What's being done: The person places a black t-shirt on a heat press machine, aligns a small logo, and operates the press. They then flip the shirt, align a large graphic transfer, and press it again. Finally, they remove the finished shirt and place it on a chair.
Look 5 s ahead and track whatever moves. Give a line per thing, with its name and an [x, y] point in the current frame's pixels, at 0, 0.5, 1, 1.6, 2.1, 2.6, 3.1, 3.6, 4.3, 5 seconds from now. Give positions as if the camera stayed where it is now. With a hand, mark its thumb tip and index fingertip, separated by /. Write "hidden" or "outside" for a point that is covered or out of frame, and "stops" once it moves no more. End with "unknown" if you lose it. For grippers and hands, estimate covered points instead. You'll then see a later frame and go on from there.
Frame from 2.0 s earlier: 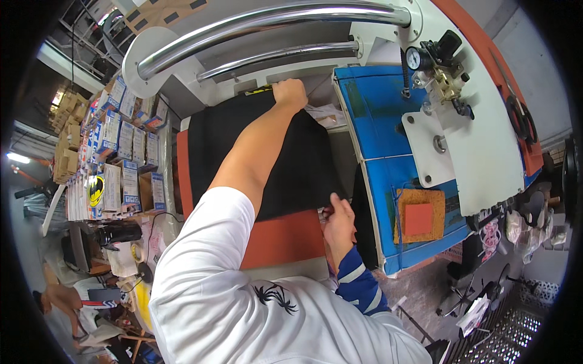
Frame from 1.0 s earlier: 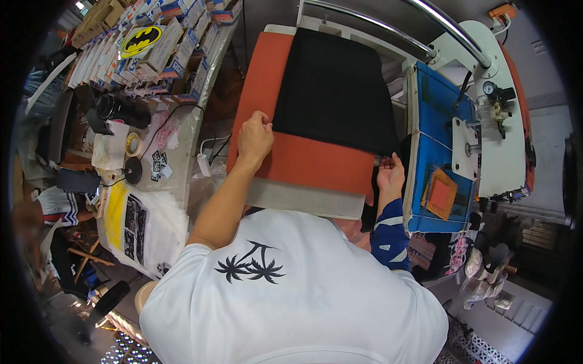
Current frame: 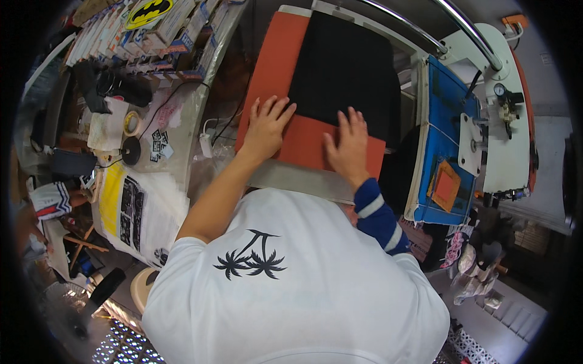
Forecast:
small square DC logo transfer: hidden hidden [158, 148] [292, 153] [304, 100] [304, 102] [302, 98] stops
left hand: [279, 126]/[291, 106] [169, 146]/[168, 145] [158, 146]/[152, 148] [285, 147]/[288, 142] [261, 100]/[264, 89] [297, 87]/[310, 76] [242, 78]/[242, 74] [262, 105]/[282, 99] [272, 100]/[293, 95] [271, 99]/[296, 92]
right hand: [327, 136]/[340, 115] [343, 156]/[344, 154] [337, 155]/[338, 153] [299, 150]/[299, 148] [310, 99]/[316, 94] [310, 106]/[312, 99] [309, 100]/[307, 94] stops

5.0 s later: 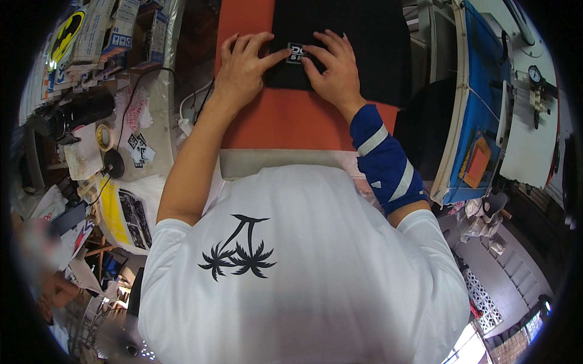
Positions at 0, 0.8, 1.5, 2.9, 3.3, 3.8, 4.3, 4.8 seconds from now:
left hand: [255, 64]/[287, 51] [256, 63]/[288, 51] [246, 70]/[268, 62] [260, 63]/[288, 55] stops
right hand: [305, 60]/[306, 48] [306, 58]/[305, 46] [306, 59]/[305, 48] [315, 75]/[316, 60] [314, 69]/[313, 59] unknown

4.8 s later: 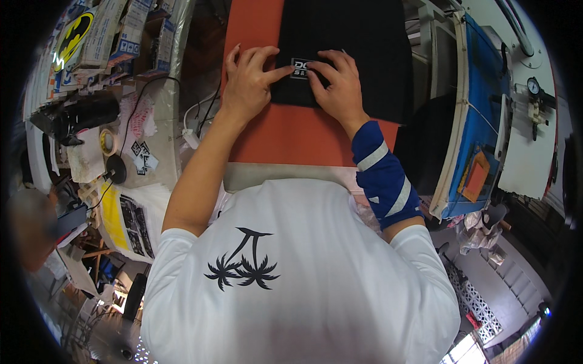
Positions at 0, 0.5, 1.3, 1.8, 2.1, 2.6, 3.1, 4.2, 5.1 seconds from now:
sliding heat press head with blue platen: [507, 122] [507, 122] [500, 123] [440, 179] [409, 160] [433, 137] stops
black t-shirt with Batman logo: hidden hidden hidden [463, 194] [463, 194] [463, 194] [446, 171] [345, 359] [345, 310]
left hand: [264, 77]/[290, 70] [198, 63]/[207, 45] [245, 186]/[244, 184] [236, 198]/[236, 195] [249, 214]/[250, 211] [267, 217]/[267, 219] [386, 150]/[386, 156] outside [379, 275]/[375, 276]
right hand: [312, 72]/[312, 64] [487, 130]/[488, 128] [503, 173]/[489, 175] [423, 185]/[509, 202] [337, 182]/[464, 176] [466, 125]/[464, 121] [463, 92]/[464, 88] unknown

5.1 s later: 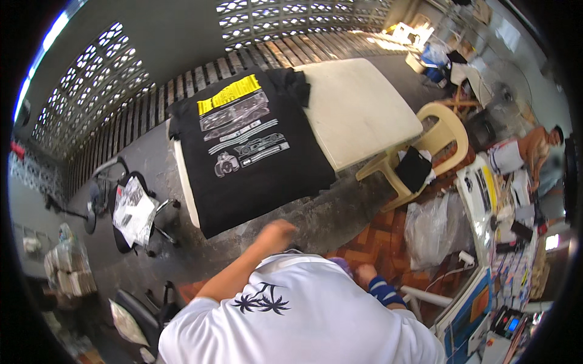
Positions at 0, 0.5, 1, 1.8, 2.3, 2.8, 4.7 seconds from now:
left hand: [286, 238]/[291, 234] [302, 216]/[301, 213] [374, 224]/[369, 221] [402, 192]/[400, 193] [419, 238]/[416, 237] [521, 291]/[520, 290] unknown
right hand: [359, 273]/[360, 272] [350, 299]/[348, 300] [488, 294]/[490, 294] [496, 315]/[501, 319] [499, 312]/[497, 315] [498, 307]/[496, 312] [497, 313]/[495, 319]

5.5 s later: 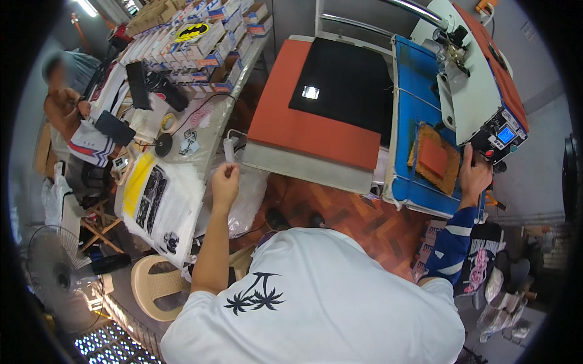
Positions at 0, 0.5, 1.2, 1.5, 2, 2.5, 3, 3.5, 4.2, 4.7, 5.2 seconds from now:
black t-shirt with Batman logo: [344, 84] [346, 83] [335, 33] [311, 132] [323, 113] [323, 113] [323, 113] [323, 113] [323, 113] [323, 113] [320, 119]
small square DC logo transfer: [311, 92] [311, 92] [249, 15] [232, 191] hidden hidden hidden hidden hidden hidden hidden
sliding heat press head with blue platen: [451, 107] [467, 101] stops
left hand: [240, 167]/[240, 165] [293, 96]/[287, 91] [208, 25]/[211, 19] [211, 183]/[213, 174] [296, 131]/[299, 120] [295, 134]/[298, 122] [307, 132]/[313, 121] [361, 138]/[367, 122] [330, 88]/[334, 81] [326, 84]/[335, 77] [282, 64]/[270, 68]
right hand: [467, 145]/[471, 151] [431, 145]/[441, 143] [446, 99]/[440, 84] [368, 196]/[370, 186] [338, 93]/[335, 84] [350, 86]/[352, 82] [367, 107]/[367, 99] [367, 97]/[365, 96] [339, 85]/[338, 77] [346, 82]/[344, 81] [331, 92]/[343, 77]

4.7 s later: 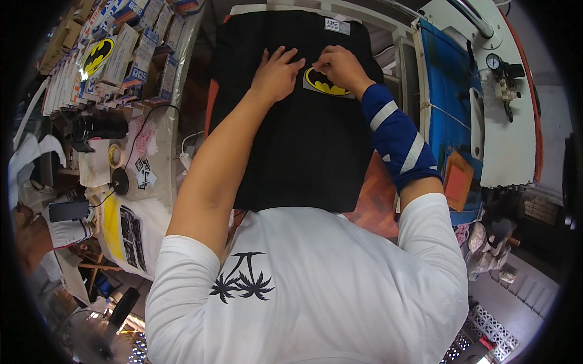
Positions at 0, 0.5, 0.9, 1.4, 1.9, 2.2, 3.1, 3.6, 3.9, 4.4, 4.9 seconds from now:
black t-shirt with Batman logo: [299, 114] [288, 113] [279, 130] [344, 322] [268, 286] [241, 281] [261, 222] [280, 183] [282, 181] [284, 180] [281, 186]
left hand: [291, 72]/[302, 60] [230, 49]/[216, 55] [260, 59]/[261, 56] [323, 202]/[339, 183] [177, 285]/[167, 277] [166, 292]/[158, 288] [167, 224]/[164, 216] [201, 164]/[197, 159] [210, 164]/[205, 164] [212, 165]/[208, 166] [206, 179]/[199, 172]
right hand: [319, 68]/[316, 66] [300, 88]/[315, 63] [345, 47]/[349, 46] outside [446, 233]/[447, 223] [407, 221]/[406, 216] [389, 236]/[391, 227] [363, 184]/[368, 179] [356, 182]/[362, 177] [355, 180]/[361, 177] [357, 190]/[362, 185]

